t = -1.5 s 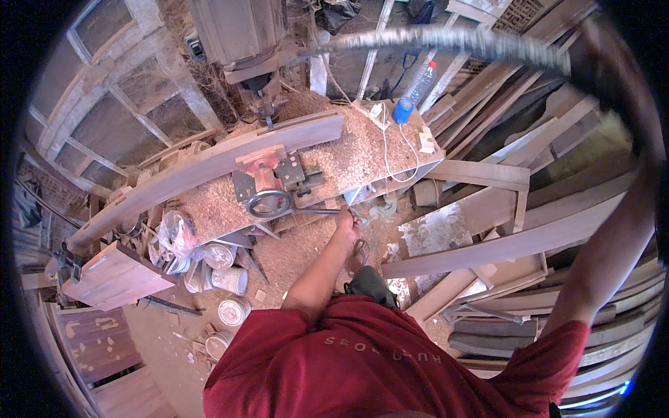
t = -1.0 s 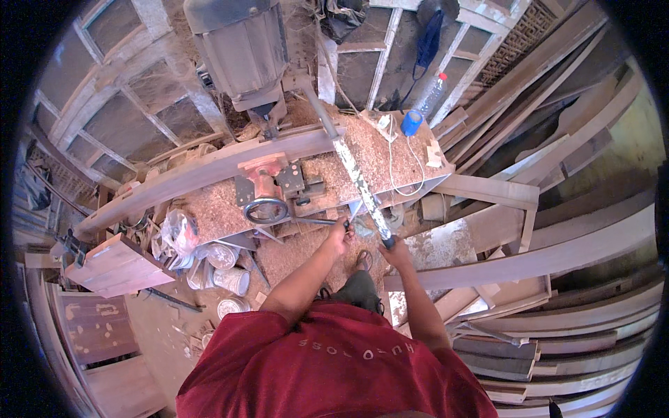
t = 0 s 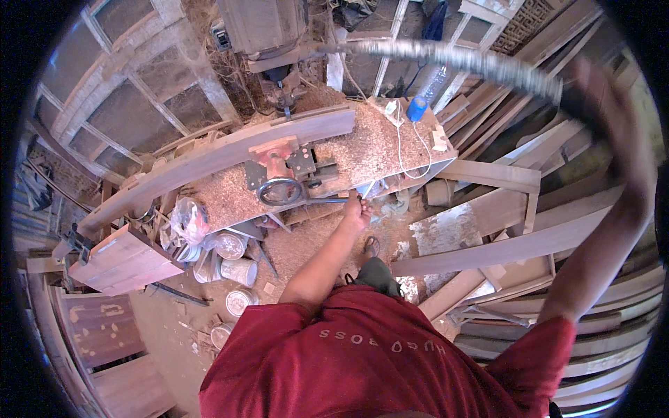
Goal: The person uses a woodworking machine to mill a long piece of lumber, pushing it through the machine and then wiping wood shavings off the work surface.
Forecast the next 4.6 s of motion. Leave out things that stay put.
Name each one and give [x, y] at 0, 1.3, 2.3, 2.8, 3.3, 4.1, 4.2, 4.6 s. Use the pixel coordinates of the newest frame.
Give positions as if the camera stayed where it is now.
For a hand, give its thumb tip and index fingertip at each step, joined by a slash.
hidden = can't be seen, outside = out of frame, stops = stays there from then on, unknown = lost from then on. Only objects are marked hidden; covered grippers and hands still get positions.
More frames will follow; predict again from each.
long metal feed lever with black grip: [470, 61] hidden [421, 133] [323, 3] stops
black crank handle with ball knob: [329, 201] [330, 197] [328, 199] [328, 179] stops
black vise handwheel: [280, 192] [280, 192] [280, 192] [273, 194] [262, 200] stops
left hand: [355, 189]/[359, 196] [348, 189]/[350, 194] [341, 201]/[350, 204] [262, 211]/[264, 214] [261, 188]/[242, 204] [250, 156]/[238, 164] [257, 151]/[243, 160] [307, 142]/[297, 144]

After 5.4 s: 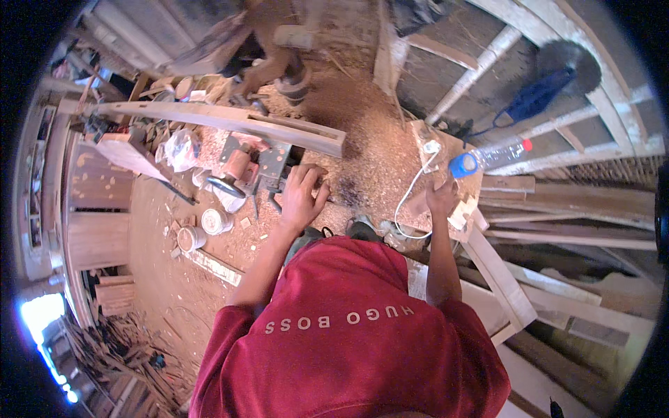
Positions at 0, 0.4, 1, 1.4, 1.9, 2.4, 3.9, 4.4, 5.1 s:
long wooden plank with mortises: [230, 119] [225, 112] [244, 116] [289, 127] [292, 130] [288, 126] [275, 117] [264, 113] [278, 120]
black crank handle with ball knob: [276, 203] [276, 203] [276, 203] [276, 203] [283, 207] stops
black vise handwheel: [226, 187] [226, 187] [226, 187] [226, 187] [226, 187] [226, 187] [229, 179] [228, 169] [228, 173]
left hand: [326, 183]/[324, 173] [299, 203]/[293, 197] [303, 201]/[297, 194] [308, 197]/[303, 189] [299, 202]/[295, 198] [303, 219]/[300, 214] [259, 193]/[244, 188] [237, 154]/[225, 151] [235, 157]/[230, 154]
right hand: [428, 180]/[446, 170] [327, 144]/[335, 122] [396, 167]/[404, 145] [459, 194]/[467, 175] [442, 182]/[454, 148] [428, 131]/[449, 118] [361, 155]/[374, 124] [361, 154]/[377, 133] [358, 154]/[373, 131]

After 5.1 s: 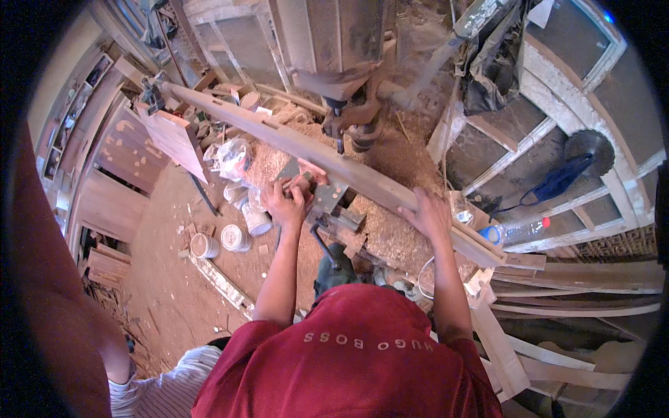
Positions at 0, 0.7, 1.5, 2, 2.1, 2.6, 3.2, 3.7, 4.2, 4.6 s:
long wooden plank with mortises: [334, 164] [336, 165] [344, 166] [368, 172] [369, 173] [370, 178] [362, 175] stops
right hand: [403, 210]/[418, 193] [494, 226]/[497, 228] [494, 228]/[497, 231] [493, 230]/[497, 233] [492, 229]/[496, 233] [472, 243]/[480, 224] [460, 231]/[463, 208] [459, 217]/[466, 198] [453, 210]/[459, 193] [446, 212]/[452, 193]

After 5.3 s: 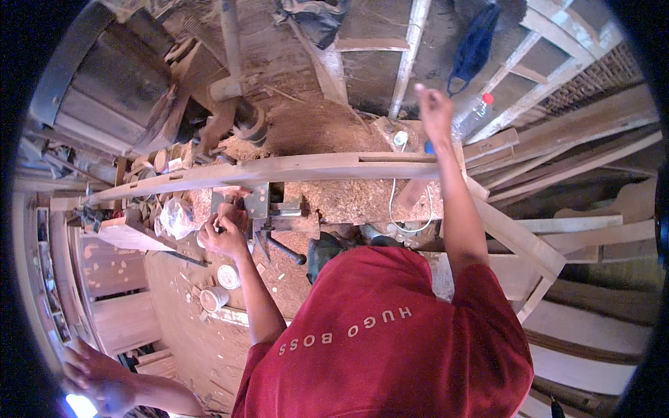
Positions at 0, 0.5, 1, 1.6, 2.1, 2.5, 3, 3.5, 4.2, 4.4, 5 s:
right hand: [413, 91]/[416, 96] [418, 127]/[428, 131] [421, 127]/[429, 128] [421, 127]/[429, 129] [422, 126]/[431, 127] [422, 125]/[431, 126] [424, 125]/[430, 128] [426, 128]/[433, 127] [492, 129]/[468, 126] stops

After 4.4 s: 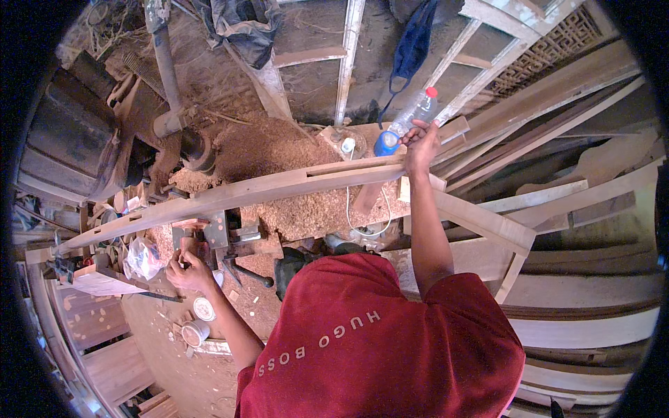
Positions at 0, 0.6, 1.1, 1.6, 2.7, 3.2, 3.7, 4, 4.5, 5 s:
right hand: [438, 122]/[414, 123] [437, 122]/[415, 122] [440, 120]/[419, 118] [440, 119]/[420, 118] [461, 128]/[439, 124] [384, 154]/[385, 144] [329, 169]/[330, 160] [331, 160]/[334, 157] [331, 157]/[332, 155] [319, 141]/[329, 139]

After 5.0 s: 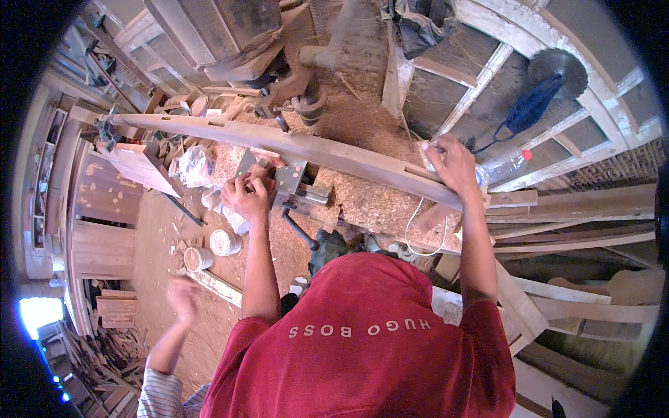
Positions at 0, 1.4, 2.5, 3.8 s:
right hand: [430, 147]/[436, 150] [415, 155]/[423, 158] stops

